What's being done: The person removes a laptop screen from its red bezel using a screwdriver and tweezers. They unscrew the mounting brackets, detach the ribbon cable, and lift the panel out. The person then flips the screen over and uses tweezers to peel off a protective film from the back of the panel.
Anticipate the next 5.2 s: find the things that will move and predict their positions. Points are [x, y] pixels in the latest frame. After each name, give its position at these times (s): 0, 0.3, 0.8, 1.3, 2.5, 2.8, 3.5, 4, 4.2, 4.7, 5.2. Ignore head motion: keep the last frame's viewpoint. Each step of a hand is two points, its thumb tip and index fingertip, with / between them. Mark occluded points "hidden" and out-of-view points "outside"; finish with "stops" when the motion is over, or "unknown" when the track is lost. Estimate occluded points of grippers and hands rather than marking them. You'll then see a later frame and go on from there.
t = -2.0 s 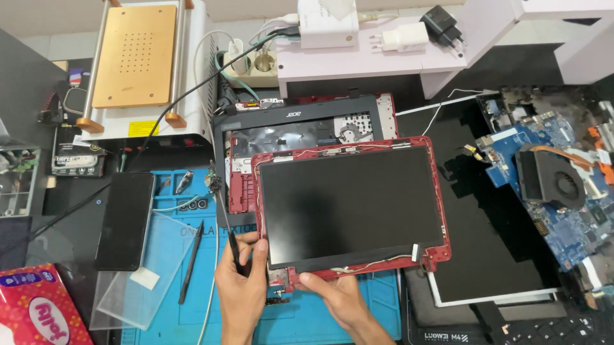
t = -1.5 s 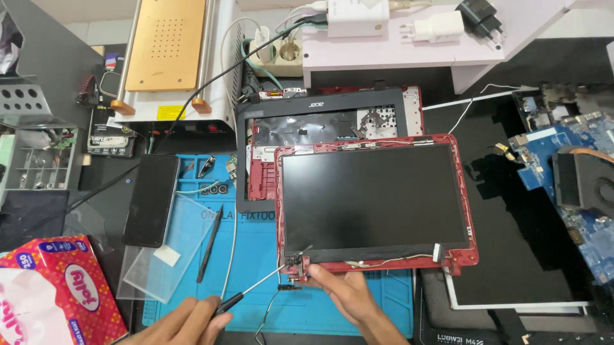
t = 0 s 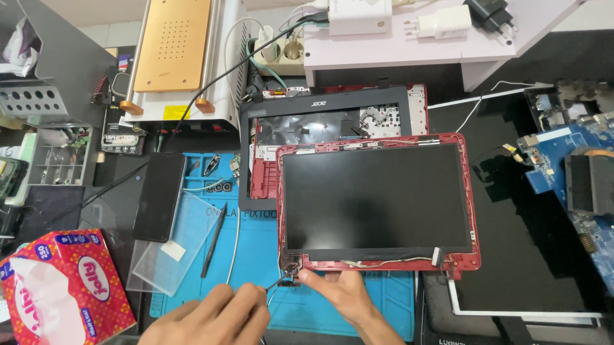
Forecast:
black-handled screwdriver: [268, 288] [286, 278] [288, 277] [288, 278] [259, 291] [264, 289] [265, 292] [258, 290] [254, 290] [229, 298] [243, 300]
left hand: [247, 305]/[246, 297] [255, 310]/[247, 309] [254, 300]/[252, 297] [250, 295]/[253, 286] [242, 300]/[237, 294] [244, 303]/[241, 290] [242, 306]/[237, 294] [233, 301]/[230, 301] [228, 302]/[227, 302] [202, 316]/[195, 307] [213, 314]/[208, 310]
right hand: [304, 276]/[302, 261] [304, 276]/[301, 265] [303, 277]/[302, 265] [304, 276]/[303, 261] [326, 251]/[304, 253] [326, 254]/[304, 253] [321, 263]/[313, 256] [336, 251]/[304, 250] [337, 250]/[307, 250] [313, 273]/[303, 261] [312, 269]/[304, 257]

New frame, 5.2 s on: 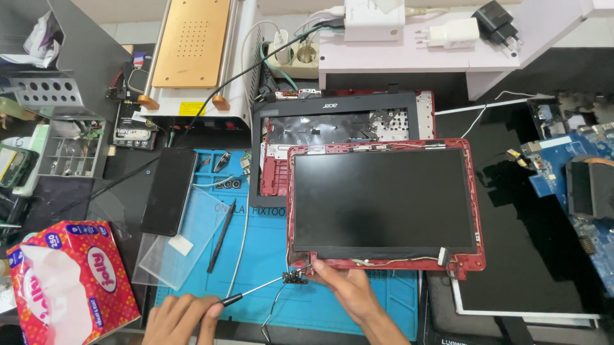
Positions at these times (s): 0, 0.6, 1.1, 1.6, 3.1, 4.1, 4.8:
black LCD screen panel: [385, 204] [384, 205] [392, 200] [383, 191] [387, 197] stops
black-handled screwdriver: [249, 292] [271, 298] [289, 301] [302, 304] [241, 296] [252, 295] [235, 289]
left hand: [219, 306]/[215, 301] [241, 302]/[243, 319] unknown
right hand: [319, 264]/[310, 253] [323, 265]/[314, 256] [369, 237]/[332, 235] [360, 233]/[349, 232] [318, 265]/[316, 248] [320, 262]/[311, 250] [313, 266]/[311, 248]

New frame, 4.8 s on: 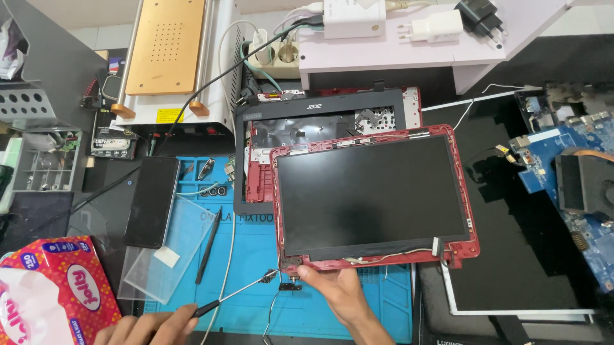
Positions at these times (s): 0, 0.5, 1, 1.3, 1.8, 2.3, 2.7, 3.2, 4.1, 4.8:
black-handled screwdriver: [226, 298] [227, 297] [257, 291] [265, 281] [262, 284] [252, 287] [248, 288] [229, 289] [252, 297] [260, 301]
left hand: [195, 317]/[186, 300] [191, 320]/[185, 304] [228, 310]/[234, 299] [233, 303]/[239, 285] [223, 301]/[234, 293] [211, 298]/[221, 293] [231, 301]/[214, 298] [195, 308]/[185, 297] [223, 311]/[222, 298] [229, 312]/[228, 306]
right hand: [304, 271]/[301, 253] [306, 267]/[298, 256] [305, 266]/[299, 255] [305, 265]/[300, 255] [306, 267]/[300, 256] [305, 267]/[298, 258] [305, 266]/[299, 257] [309, 265]/[299, 256] [326, 255]/[301, 253] [322, 261]/[309, 250]

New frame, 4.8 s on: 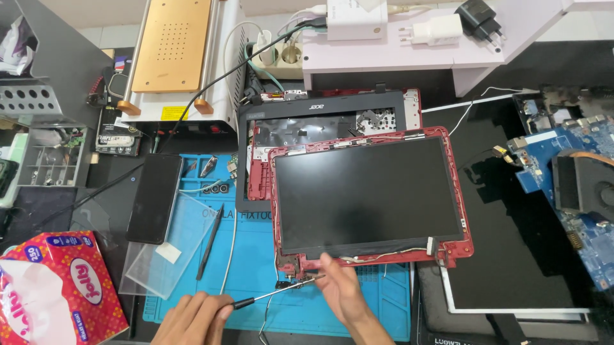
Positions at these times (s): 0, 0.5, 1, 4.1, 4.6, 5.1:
red laptop lid frame: [369, 200] [363, 198] [377, 198] [321, 258] [321, 243] [319, 243]
black LCD screen panel: [368, 197] [362, 196] [377, 195] [321, 256] [321, 241] [319, 243]
black-handled screwdriver: [259, 298] [272, 297] [284, 295] [185, 243] stops
right hand: [322, 259]/[309, 248] [339, 242]/[327, 241] [351, 244]/[338, 240] unknown

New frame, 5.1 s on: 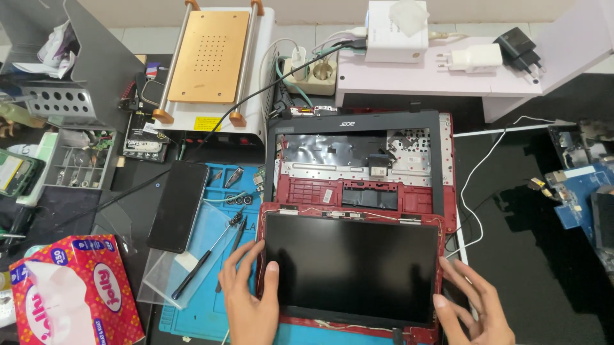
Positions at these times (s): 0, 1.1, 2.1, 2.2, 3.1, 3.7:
left hand: [273, 266]/[262, 244] [268, 269]/[269, 247] [271, 246]/[275, 237] [270, 244]/[274, 236] [279, 241]/[267, 229] [278, 238]/[266, 224]
right hand: [442, 296]/[462, 268] [452, 295]/[467, 259] [469, 280]/[456, 252] [467, 280]/[456, 252] [443, 281]/[447, 257] [438, 279]/[447, 261]

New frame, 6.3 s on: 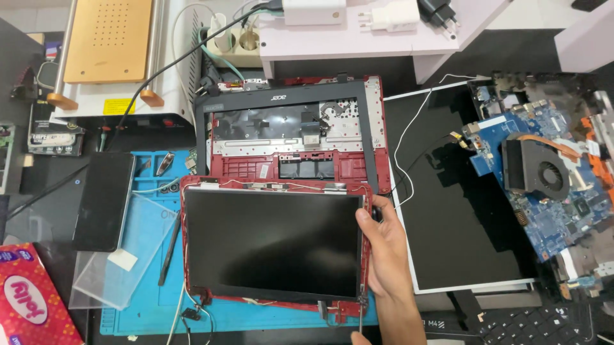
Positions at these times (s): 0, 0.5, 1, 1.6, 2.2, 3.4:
red laptop lid frame: [275, 244] [272, 224] [271, 222] [270, 222] [269, 222] [277, 220]
black LCD screen panel: [274, 244] [270, 225] [270, 223] [269, 223] [268, 223] [276, 220]
black-handled screwdriver: hidden hidden [352, 283] [351, 280] [339, 284] [321, 293]
right hand: [361, 214]/[361, 199] [355, 195]/[356, 180] [355, 193]/[356, 179] [353, 193]/[357, 178] [352, 198]/[358, 175] [347, 210]/[367, 161]

